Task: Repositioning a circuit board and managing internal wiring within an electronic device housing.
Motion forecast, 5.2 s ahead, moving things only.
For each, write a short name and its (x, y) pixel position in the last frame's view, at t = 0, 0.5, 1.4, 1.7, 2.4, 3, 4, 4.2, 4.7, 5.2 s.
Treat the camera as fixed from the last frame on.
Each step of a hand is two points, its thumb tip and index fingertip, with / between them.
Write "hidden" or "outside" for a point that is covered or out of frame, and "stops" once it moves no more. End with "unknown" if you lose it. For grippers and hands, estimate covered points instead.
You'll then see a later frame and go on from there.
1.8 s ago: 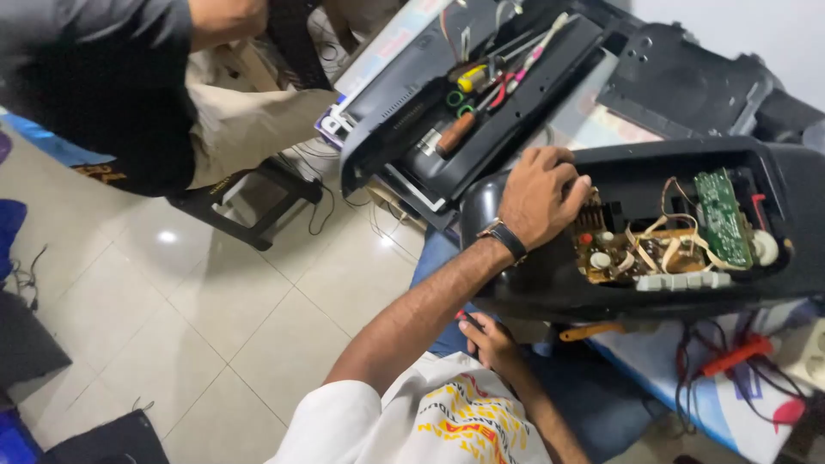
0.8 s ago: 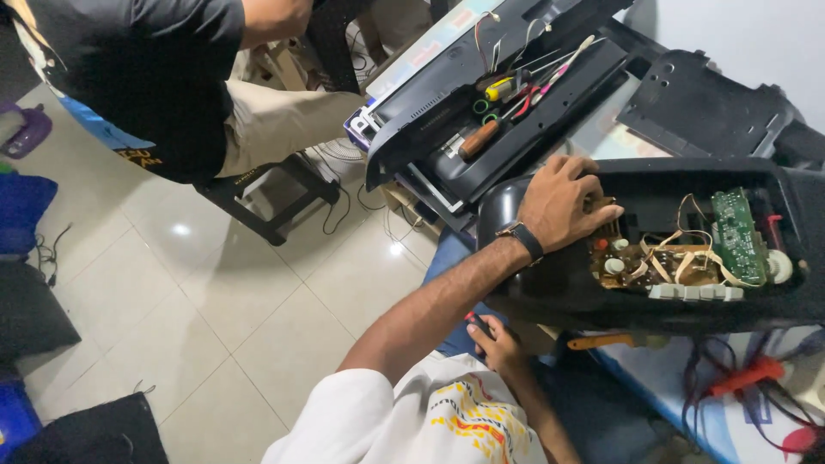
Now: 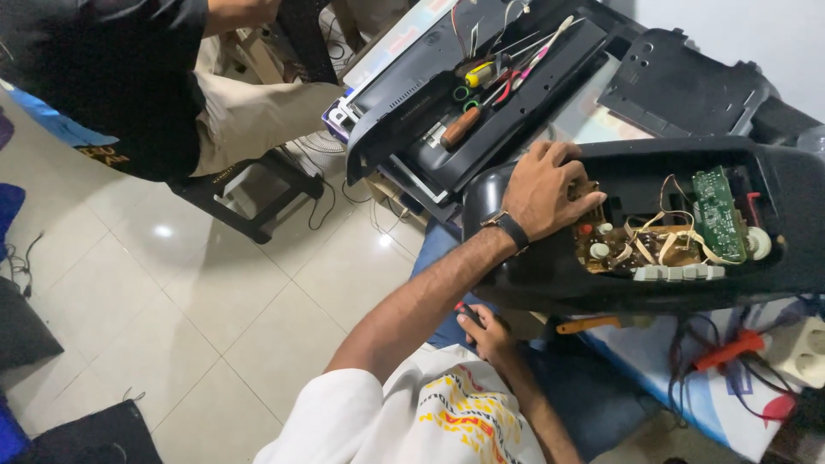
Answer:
left hand: (598, 197)/(578, 186) (596, 206)/(589, 197) (593, 206)/(589, 197) (593, 209)/(591, 195) (582, 209)/(596, 195) (580, 204)/(590, 199) (583, 202)/(586, 204) (584, 201)/(586, 205) (580, 207)/(594, 193) (584, 202)/(590, 198)

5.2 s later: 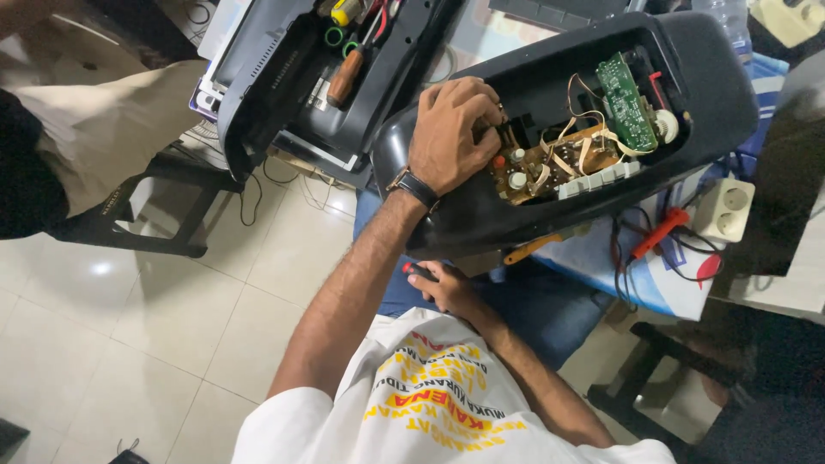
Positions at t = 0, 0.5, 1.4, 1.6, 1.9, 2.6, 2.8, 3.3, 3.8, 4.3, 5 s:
long screwdriver with red and black handle: (425, 273) (425, 274) (440, 288) (444, 286) (440, 270) (448, 266) (447, 268) (449, 269) (448, 280) stops
left hand: (489, 132)/(494, 125) (491, 128)/(493, 126) (504, 125)/(502, 111) (505, 153)/(503, 141) (503, 164)/(497, 158) (519, 171)/(513, 165) (525, 186)/(524, 168) (532, 190)/(521, 173) (527, 167)/(516, 172) stops
right hand: (411, 278)/(412, 271) (411, 278)/(416, 270) (429, 292)/(428, 267) (440, 296)/(443, 276) (429, 275)/(456, 284) (430, 269)/(439, 271) (430, 268)/(440, 270) (430, 266)/(439, 272) stops

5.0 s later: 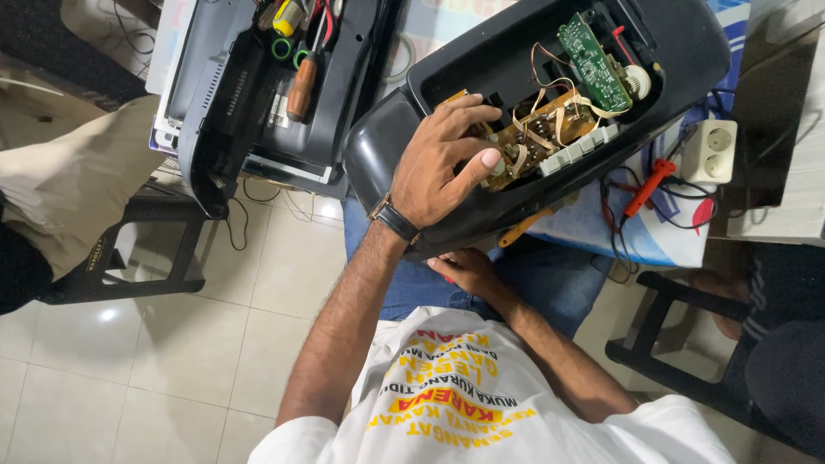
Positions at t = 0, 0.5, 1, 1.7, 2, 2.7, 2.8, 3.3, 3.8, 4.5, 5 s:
long screwdriver with red and black handle: (447, 275) (448, 272) (449, 274) (448, 269) (420, 287) (420, 292) (421, 292) stops
left hand: (500, 156)/(499, 160) (499, 154)/(493, 162) (503, 156)/(496, 158) (511, 163)/(507, 159) (512, 163)/(508, 157) (505, 167)/(496, 161) (503, 162)/(495, 157) (499, 168)/(503, 153) (516, 163)/(514, 151) (514, 163)/(508, 162) (517, 165)/(509, 164)
right hand: (429, 263)/(439, 271) (428, 262)/(439, 274) (429, 263)/(442, 276) (428, 261)/(436, 265) (397, 300)/(406, 290) (420, 295)/(424, 279) (426, 294)/(428, 274) (453, 351)/(435, 323) (661, 126)/(686, 98) (627, 98)/(649, 69) (625, 102)/(644, 69)

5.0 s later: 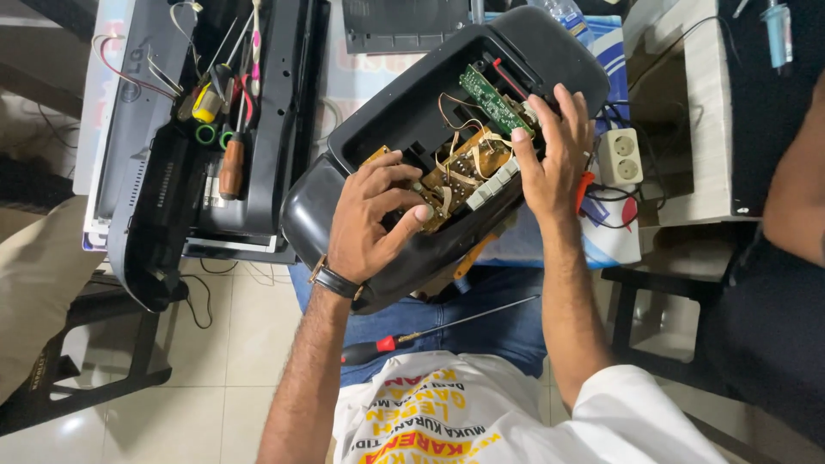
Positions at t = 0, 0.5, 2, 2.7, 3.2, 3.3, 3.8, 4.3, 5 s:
left hand: (428, 210)/(425, 208) (427, 211)/(428, 207) (407, 194)/(415, 190) (408, 193)/(418, 186) (415, 194)/(420, 182) (416, 193)/(421, 182) (423, 200)/(421, 185) stops
right hand: (519, 132)/(529, 102) (530, 134)/(542, 100) (547, 139)/(538, 106) stops

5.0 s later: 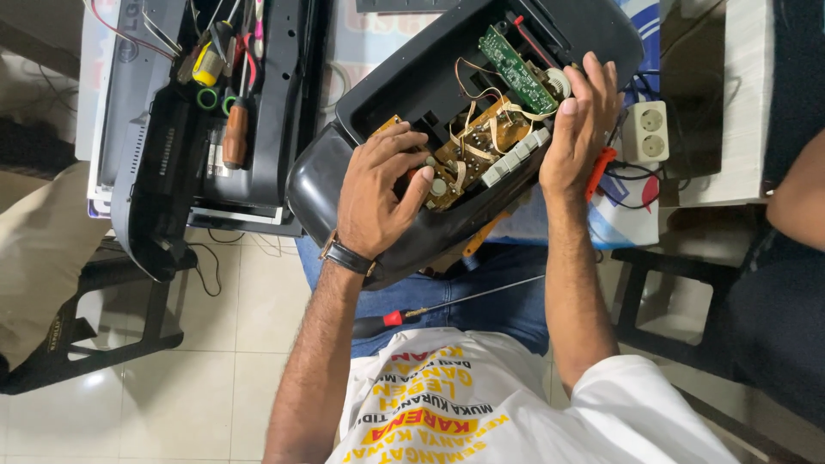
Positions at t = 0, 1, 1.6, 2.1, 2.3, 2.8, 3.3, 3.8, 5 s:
right hand: (575, 107)/(565, 71) (574, 108)/(564, 72) (573, 110)/(566, 73) (573, 110)/(565, 75) (573, 110)/(564, 75) (574, 109)/(566, 75) (574, 108)/(566, 74) (574, 108)/(566, 74) (538, 95)/(538, 67)

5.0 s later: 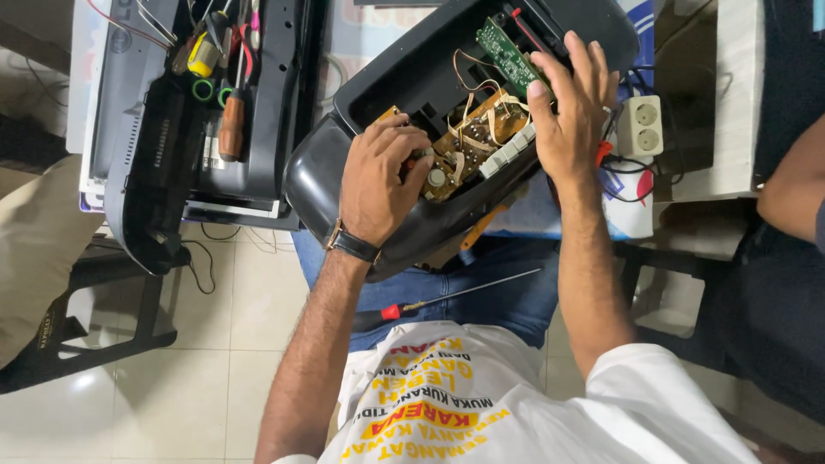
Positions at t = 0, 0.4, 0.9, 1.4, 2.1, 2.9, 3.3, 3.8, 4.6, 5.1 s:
right hand: (535, 87)/(534, 59) (532, 89)/(542, 47) (530, 90)/(536, 76) (536, 90)/(531, 59) (560, 87)/(543, 53) (556, 88)/(547, 44) (559, 87)/(544, 57) (558, 91)/(546, 49) (551, 90)/(535, 77) (539, 87)/(531, 61)

